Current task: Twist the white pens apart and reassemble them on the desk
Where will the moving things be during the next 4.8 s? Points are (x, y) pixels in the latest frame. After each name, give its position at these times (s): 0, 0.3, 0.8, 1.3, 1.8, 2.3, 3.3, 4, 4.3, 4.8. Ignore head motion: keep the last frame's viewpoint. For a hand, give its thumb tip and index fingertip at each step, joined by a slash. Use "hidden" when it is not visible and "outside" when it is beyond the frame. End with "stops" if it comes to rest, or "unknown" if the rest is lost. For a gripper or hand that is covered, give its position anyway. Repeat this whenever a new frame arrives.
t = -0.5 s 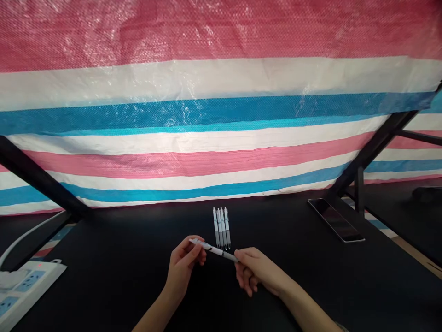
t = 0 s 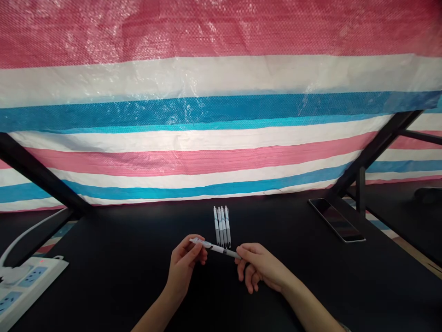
white pen with grey grip: (216, 249) (213, 242) (212, 240) (221, 249) (217, 247) (217, 247) (214, 263) (213, 261) (213, 263) (211, 259)
left hand: (202, 242)/(204, 240) (196, 237)/(198, 236) (194, 237)/(197, 236) (209, 247)/(211, 248) (205, 243)/(205, 247) (205, 243)/(206, 246) (212, 247)/(208, 231) (210, 245)/(206, 229) (211, 245)/(206, 229) (208, 243)/(203, 226)
right hand: (237, 246)/(237, 261) (242, 246)/(248, 247) (243, 246)/(249, 247) (239, 240)/(237, 258) (235, 249)/(237, 250) (234, 250)/(234, 253) (227, 256)/(225, 265) stops

